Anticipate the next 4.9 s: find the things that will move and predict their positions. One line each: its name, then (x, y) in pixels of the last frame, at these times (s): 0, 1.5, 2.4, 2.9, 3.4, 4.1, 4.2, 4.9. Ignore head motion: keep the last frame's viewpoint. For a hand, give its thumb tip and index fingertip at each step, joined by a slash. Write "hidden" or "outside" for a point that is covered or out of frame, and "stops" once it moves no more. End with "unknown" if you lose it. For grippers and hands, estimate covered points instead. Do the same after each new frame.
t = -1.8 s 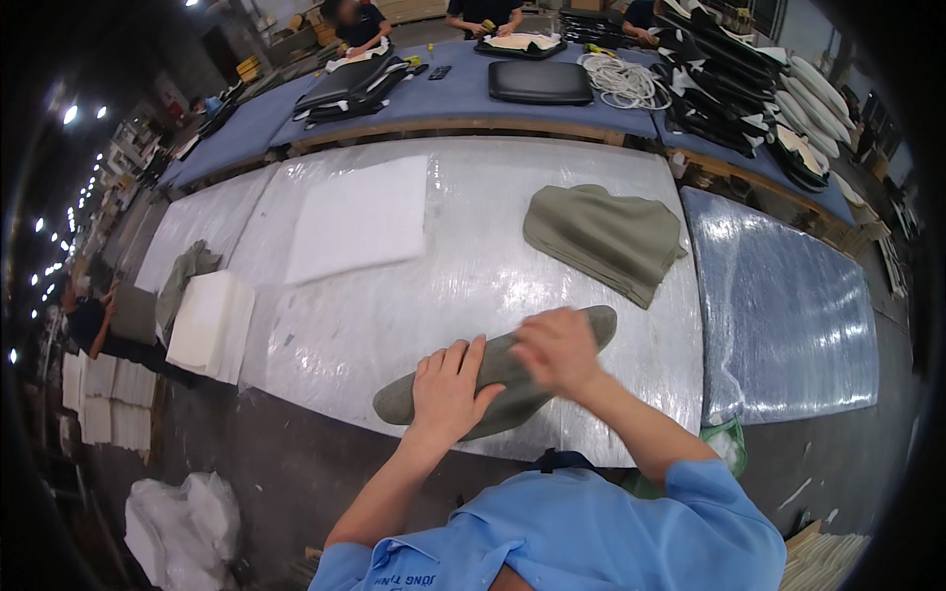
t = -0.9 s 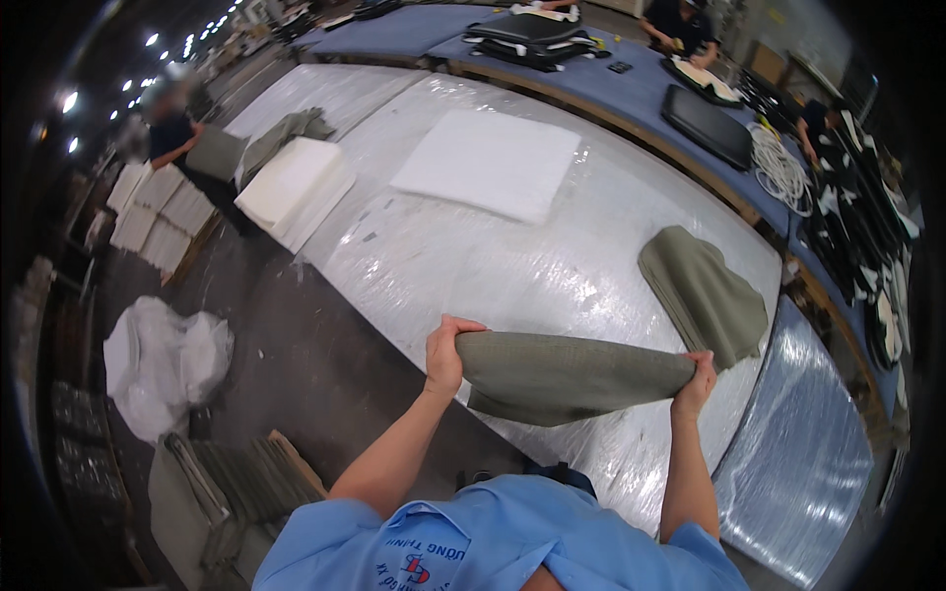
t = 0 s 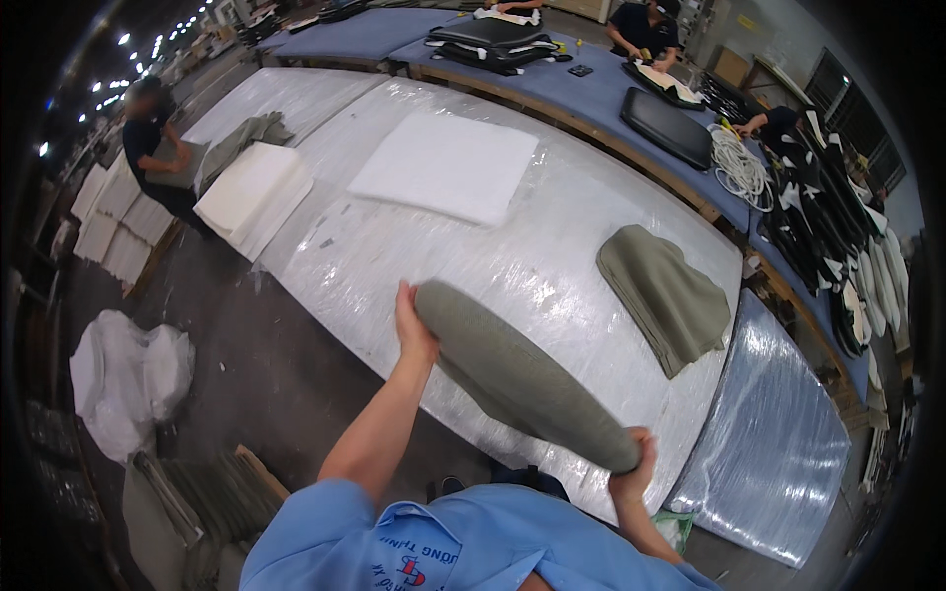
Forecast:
olive fabric-covered seat cushion: (520, 378) (526, 366) (534, 351) (535, 328) (532, 354) (524, 366) (519, 357) (531, 354)
left hand: (400, 280)/(428, 281) (522, 274)/(505, 253) (514, 368)/(503, 335) (576, 451)/(573, 439) (557, 467)/(570, 453) (545, 469)/(520, 417) (545, 456)/(514, 401) (556, 453)/(539, 416)
right hand: (656, 440)/(625, 437) (561, 277)/(547, 258) (508, 306)/(548, 245) (513, 254)/(538, 213) (521, 284)/(576, 246) (531, 342)/(580, 314) (525, 322)/(572, 291) (529, 270)/(566, 226)

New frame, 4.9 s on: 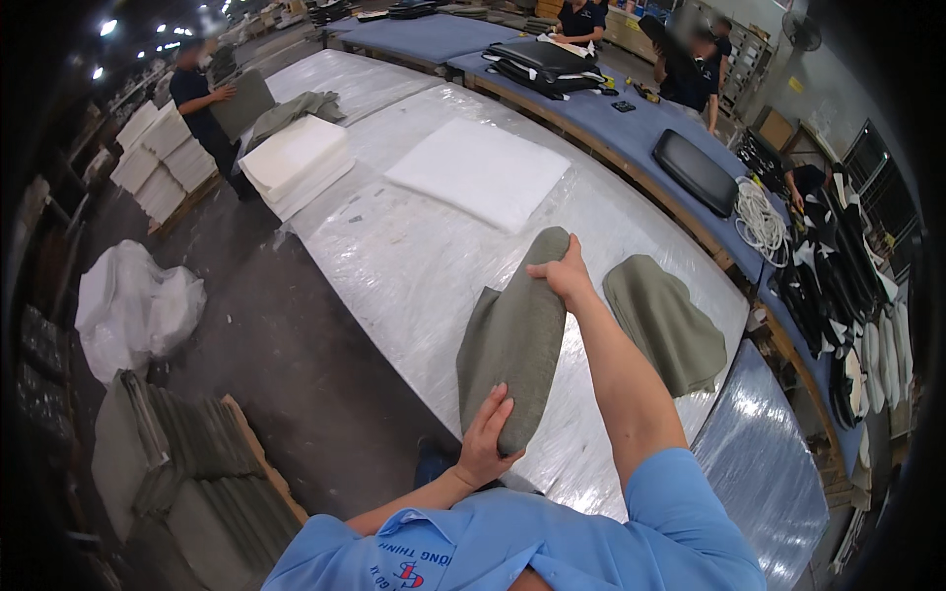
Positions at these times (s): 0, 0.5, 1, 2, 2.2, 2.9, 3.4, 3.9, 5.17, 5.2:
olive fabric-covered seat cushion: (517, 343) (550, 370) (535, 372) (573, 406) (577, 408) (591, 397) (606, 401) (601, 399) (608, 387) (609, 387)
left hand: (523, 444)/(512, 398) (481, 425)/(500, 434) (491, 360)/(473, 338) (498, 436)/(507, 415) (570, 399)/(572, 392) (679, 331)/(670, 332) (682, 325)/(674, 337) (684, 327)/(673, 338) (573, 265)/(585, 288) (573, 265)/(588, 286)
right hand: (531, 268)/(574, 237) (608, 292)/(634, 287) (600, 403)/(574, 406) (667, 359)/(696, 348) (682, 369)/(692, 361) (692, 373)/(693, 369) (692, 351)/(690, 349) (700, 355)/(698, 355) (579, 408)/(625, 366) (578, 406)/(624, 364)

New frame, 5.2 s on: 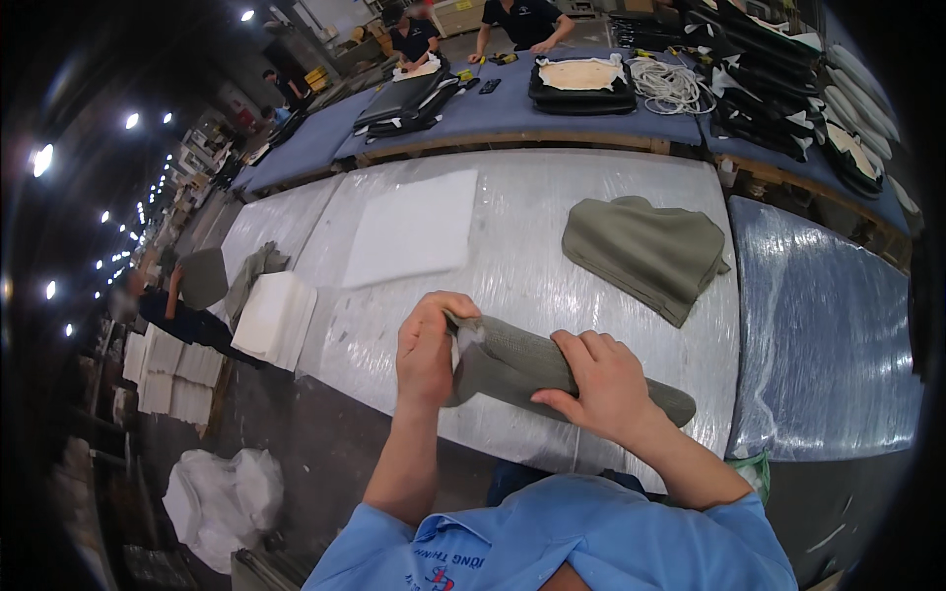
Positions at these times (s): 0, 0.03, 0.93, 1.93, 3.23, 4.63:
olive fabric-covered seat cushion: (544, 372) (544, 372) (530, 339) (536, 360) (546, 350) (540, 353)
left hand: (428, 305)/(462, 309) (426, 307)/(463, 306) (449, 324)/(437, 309) (522, 263)/(508, 266) (490, 240)/(518, 258) (509, 231)/(511, 236)
right hand: (540, 400)/(560, 341) (539, 399)/(559, 339) (550, 391)/(553, 323) (536, 374)/(548, 324) (515, 246)/(522, 231) (530, 212)/(538, 227)

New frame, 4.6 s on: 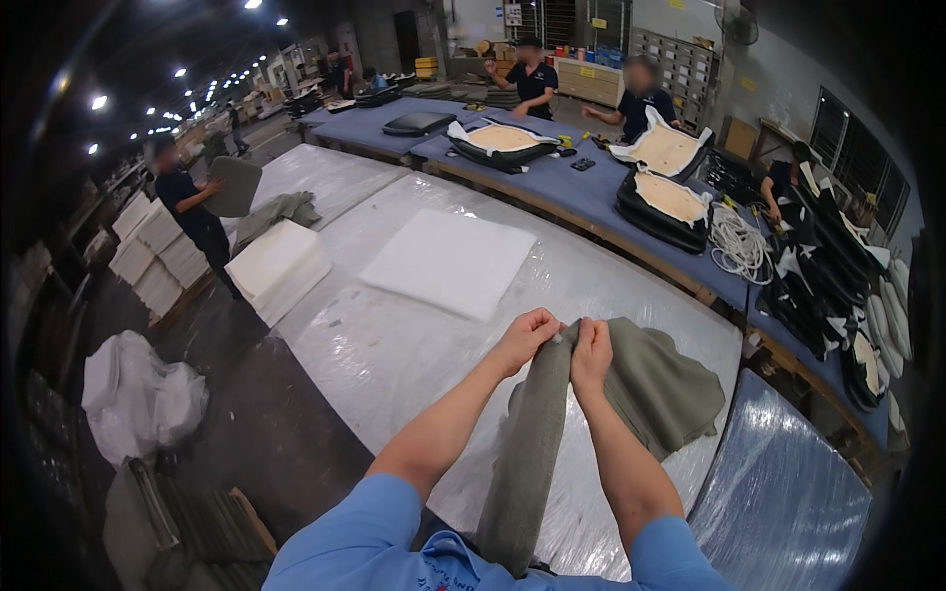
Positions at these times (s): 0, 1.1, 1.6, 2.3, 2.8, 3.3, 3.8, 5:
olive fabric-covered seat cushion: (531, 446) (531, 443) (517, 451) (504, 455) (514, 441) (517, 436) (513, 442) (512, 429)
left hand: (559, 323)/(557, 328) (553, 340)/(554, 346) (540, 319)/(545, 342) (544, 323)/(542, 345) (544, 322)/(553, 335) (563, 328)/(560, 317) (565, 347)/(557, 360) (514, 328)/(511, 325)
right hand: (587, 316)/(585, 332) (587, 315)/(583, 339) (571, 296)/(564, 328) (568, 311)/(557, 338) (575, 320)/(573, 301) (572, 328)/(577, 309) (564, 344)/(582, 315) (554, 340)/(568, 316)

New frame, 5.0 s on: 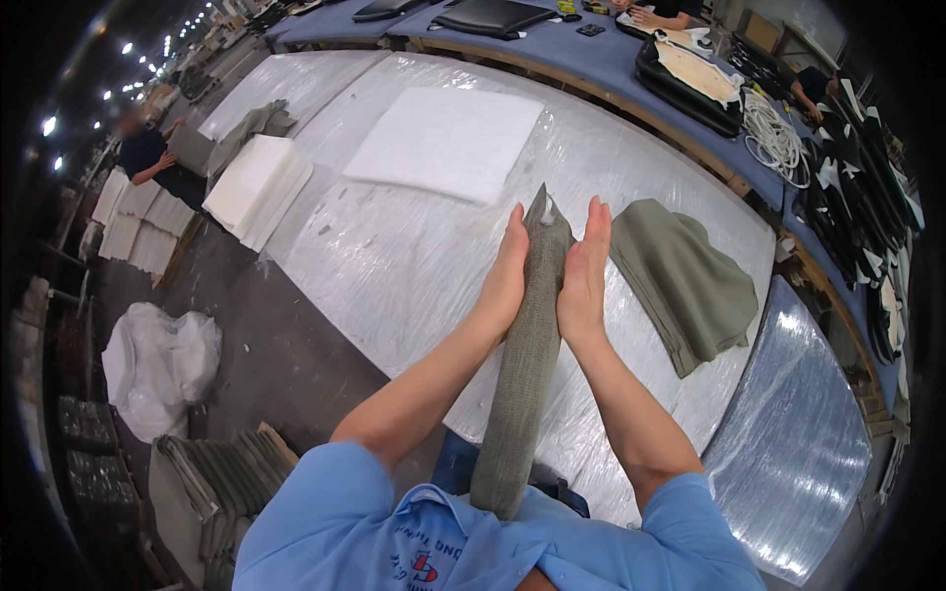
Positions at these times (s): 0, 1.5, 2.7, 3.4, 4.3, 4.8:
olive fabric-covered seat cushion: (528, 355) (529, 346) (548, 347) (531, 365) (525, 302) (515, 302)
left hand: (521, 222)/(517, 214) (547, 195)/(552, 196) (582, 182)/(596, 222) (592, 216)/(583, 233) (464, 166)/(476, 173) (393, 228)/(400, 233)
right hand: (577, 240)/(592, 202) (576, 167)/(553, 197) (621, 178)/(608, 212) (582, 171)/(582, 189) (573, 432)/(600, 374) (582, 382)/(623, 325)

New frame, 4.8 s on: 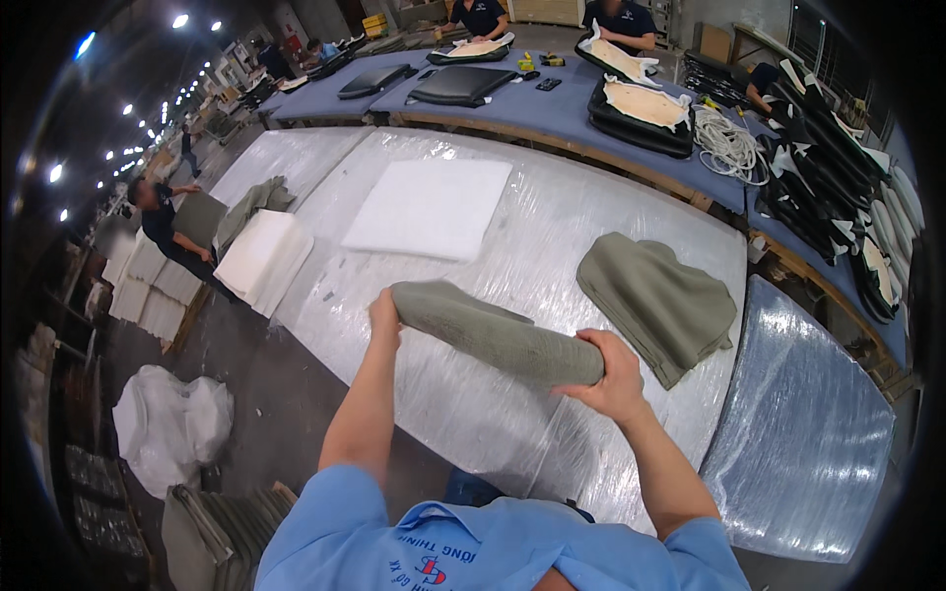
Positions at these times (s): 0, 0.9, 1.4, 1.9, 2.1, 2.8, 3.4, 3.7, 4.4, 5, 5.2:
olive fabric-covered seat cushion: (495, 334) (461, 312) (450, 383) (469, 404) (471, 404) (463, 397) (477, 431) (476, 446) (477, 469) (476, 454) (477, 463)
left hand: (392, 284)/(399, 288) (368, 234)/(387, 240) (327, 353)/(344, 360) (340, 356)/(361, 366) (336, 354)/(355, 365) (422, 417)/(434, 372) (417, 483)/(456, 434) (458, 448)/(473, 431) (489, 414)/(499, 401) (424, 419)/(402, 411) (433, 407)/(404, 408)
right hand: (553, 389)/(582, 337) (522, 379)/(545, 336) (608, 369)/(560, 368) (609, 411)/(568, 404) (603, 409)/(566, 404) (557, 414)/(562, 397) (558, 464)/(550, 466) (523, 465)/(546, 444) (545, 420)/(558, 416) (529, 458)/(562, 468) (541, 433)/(573, 455)

